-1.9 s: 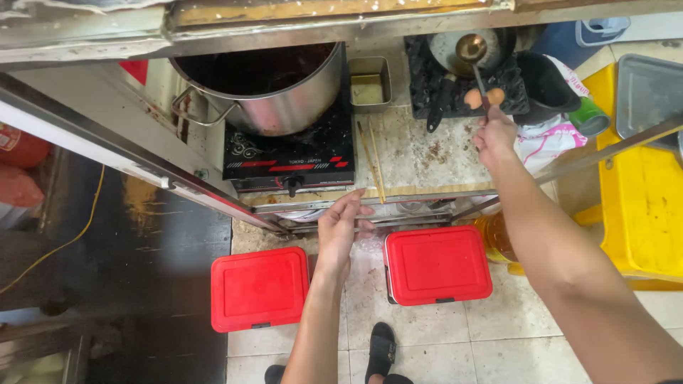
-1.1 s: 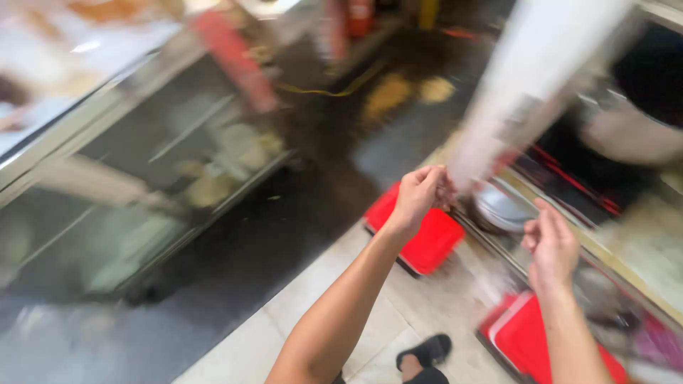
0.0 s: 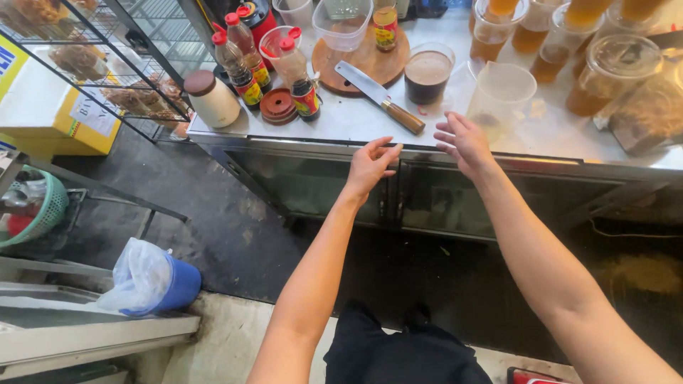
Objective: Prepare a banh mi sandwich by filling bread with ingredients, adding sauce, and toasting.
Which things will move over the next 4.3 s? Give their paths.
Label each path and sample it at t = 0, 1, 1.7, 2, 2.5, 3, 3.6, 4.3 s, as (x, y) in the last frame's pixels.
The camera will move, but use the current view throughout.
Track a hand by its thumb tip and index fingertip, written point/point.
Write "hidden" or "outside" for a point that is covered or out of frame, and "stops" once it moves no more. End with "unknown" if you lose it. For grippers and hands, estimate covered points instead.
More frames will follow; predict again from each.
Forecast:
clear plastic sauce cup: (428, 75) (439, 88) (424, 94) (424, 94) (442, 91) (431, 78) (497, 147) outside
left hand: (398, 148)/(394, 140) (445, 119)/(413, 75) (365, 143)/(359, 116) (386, 135)/(383, 111) (452, 114)/(422, 68) (436, 102)/(415, 58) (488, 182)/(480, 111) outside
right hand: (452, 116)/(445, 113) (468, 94)/(489, 89) (295, 120)/(306, 92) (378, 85)/(389, 71) (467, 91)/(462, 91) (455, 84)/(456, 84) (533, 170)/(508, 164) outside

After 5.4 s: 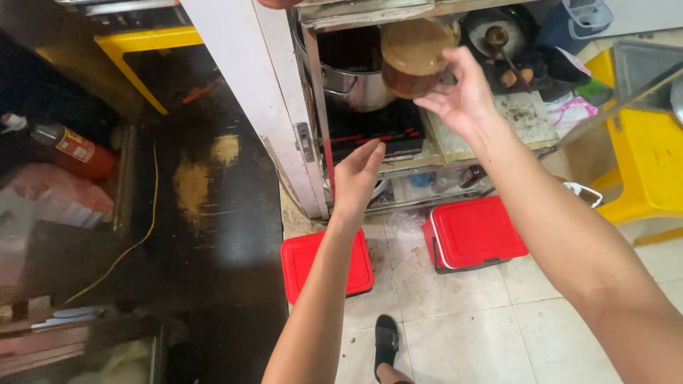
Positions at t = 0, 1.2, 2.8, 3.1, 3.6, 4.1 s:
clear plastic sauce cup: (414, 58) (381, 27) (407, 18) (414, 22) (389, 166) outside
left hand: (381, 149)/(377, 140) (363, 120)/(360, 114) (356, 126)/(360, 118) (358, 131)/(363, 124) (387, 233)/(361, 202) outside/(124, 378)
right hand: (449, 51)/(437, 57) (427, 13)/(422, 23) outside outside (450, 123)/(428, 136) (210, 320)/(205, 312)

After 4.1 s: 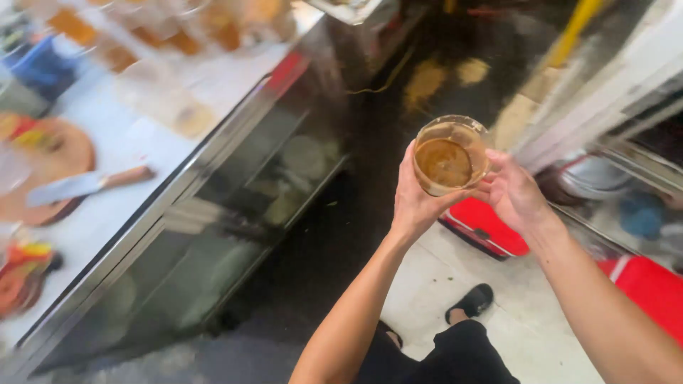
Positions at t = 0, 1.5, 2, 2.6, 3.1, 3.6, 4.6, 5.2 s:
clear plastic sauce cup: (450, 157) outside stops
sauce bottle with red and yellow label: hidden outside outside (30, 214) (30, 189) (43, 170) (35, 165) (16, 166)
red flip-top bottle cap: hidden outside outside (11, 183) outside outside outside (26, 209)
cleaver with wooden handle: (90, 185) (10, 193) outside stops
left hand: (468, 194)/(412, 138) (89, 231)/(48, 233) outside outside outside outside outside outside
right hand: (493, 154)/(469, 152) (118, 163)/(104, 148) (6, 268)/outside (59, 250)/(42, 217) (60, 196)/(17, 174) (61, 165)/(10, 151) (45, 145)/outside outside

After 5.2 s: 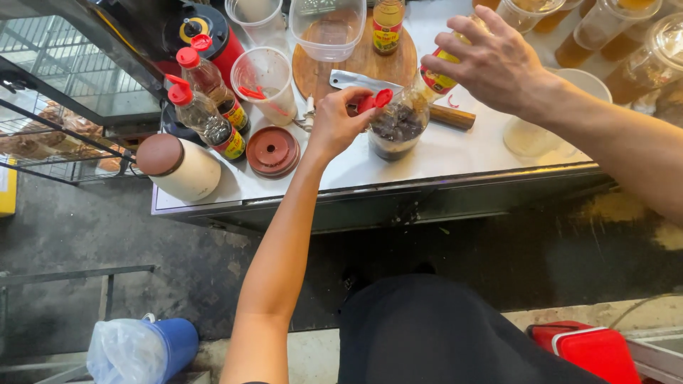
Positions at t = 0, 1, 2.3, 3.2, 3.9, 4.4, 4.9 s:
sauce bottle with red and yellow label: (434, 77) (424, 59) (417, 90) (436, 34) (426, 34) (486, 37) (486, 37)
sauce bottle with red and yellow label: (210, 126) (210, 126) (210, 126) (210, 126) (185, 167) (192, 163) (306, 201)
red flip-top bottle cap: (368, 103) (364, 102) (349, 96) outside outside outside outside
red flip-top bottle cap: (179, 93) (179, 93) (179, 93) (179, 93) (149, 141) (163, 137) (242, 144)
left hand: (380, 110)/(371, 92) (378, 107)/(370, 95) (361, 96)/(355, 93) (393, 66)/(336, 13) (200, 123)/(155, 127) (213, 132)/(177, 130) (267, 147)/(226, 122)
right hand: (455, 64)/(429, 57) (440, 56)/(411, 50) (460, 82)/(425, 59) (430, 90)/(452, 44) (416, 73)/(439, 22) (383, 102)/(392, 44) (361, 183)/(351, 119)

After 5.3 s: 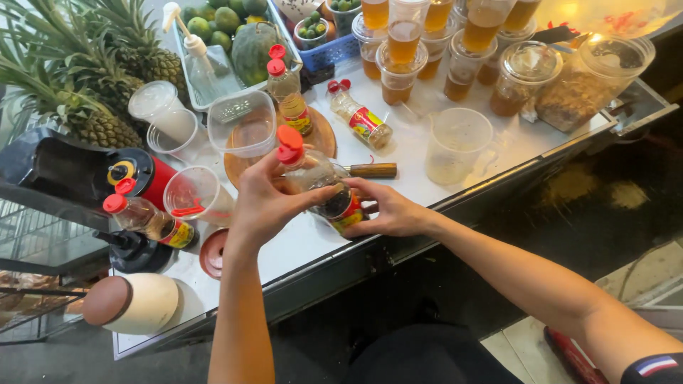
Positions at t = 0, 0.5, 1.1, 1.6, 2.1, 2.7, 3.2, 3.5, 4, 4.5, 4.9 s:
sauce bottle with red and yellow label: (323, 187) (378, 157) (385, 156) (391, 150) (398, 146) (391, 142) (380, 137) (366, 127) (360, 128) stops
red flip-top bottle cap: (289, 148) (351, 106) (360, 111) (354, 108) (354, 113) (342, 120) (324, 153) (313, 163) (312, 169) (314, 174) (317, 183)
left hand: (326, 189)/(307, 163) (361, 141)/(345, 112) (364, 147)/(364, 113) (358, 149)/(358, 120) (358, 153)/(349, 120) (354, 156)/(348, 127) (352, 179)/(347, 147) (344, 181)/(338, 153) (343, 184)/(334, 157) (341, 185)/(331, 159) (339, 189)/(328, 165)
right hand: (351, 236)/(333, 185) (396, 195)/(392, 156) (417, 178)/(405, 144) (421, 168)/(408, 136) (431, 161)/(411, 127) (433, 146)/(404, 121) (413, 120)/(385, 112) (385, 113)/(365, 106) (377, 118)/(358, 109) (372, 116)/(351, 109) (365, 122)/(349, 117)

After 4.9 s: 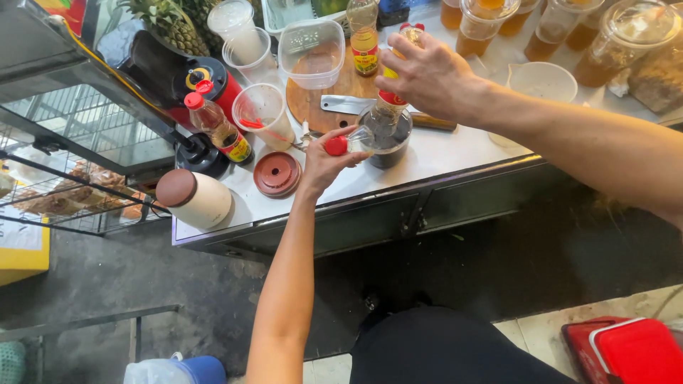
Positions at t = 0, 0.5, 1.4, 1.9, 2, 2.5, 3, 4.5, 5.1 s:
clear plastic sauce cup: (385, 142) (385, 142) (385, 142) (398, 151) (399, 149) (401, 148) (430, 148) outside outside
sauce bottle with red and yellow label: (391, 96) (388, 107) (333, 99) (334, 106) (332, 107) (332, 107) (332, 107) hidden hidden
red flip-top bottle cap: (335, 146) (332, 152) (302, 52) (327, 69) (322, 74) (322, 74) (322, 74) hidden hidden
left hand: (364, 155)/(357, 127) (360, 157)/(350, 131) (354, 96)/(314, 54) (355, 109)/(301, 64) (357, 114)/(297, 70) (408, 176)/(373, 136) (436, 185)/(402, 130) outside outside
right hand: (403, 84)/(386, 75) (402, 90)/(382, 86) (386, 166)/(409, 97) (389, 184)/(433, 125) (388, 183)/(432, 122) (394, 181)/(427, 126) (416, 186)/(458, 128) outside outside

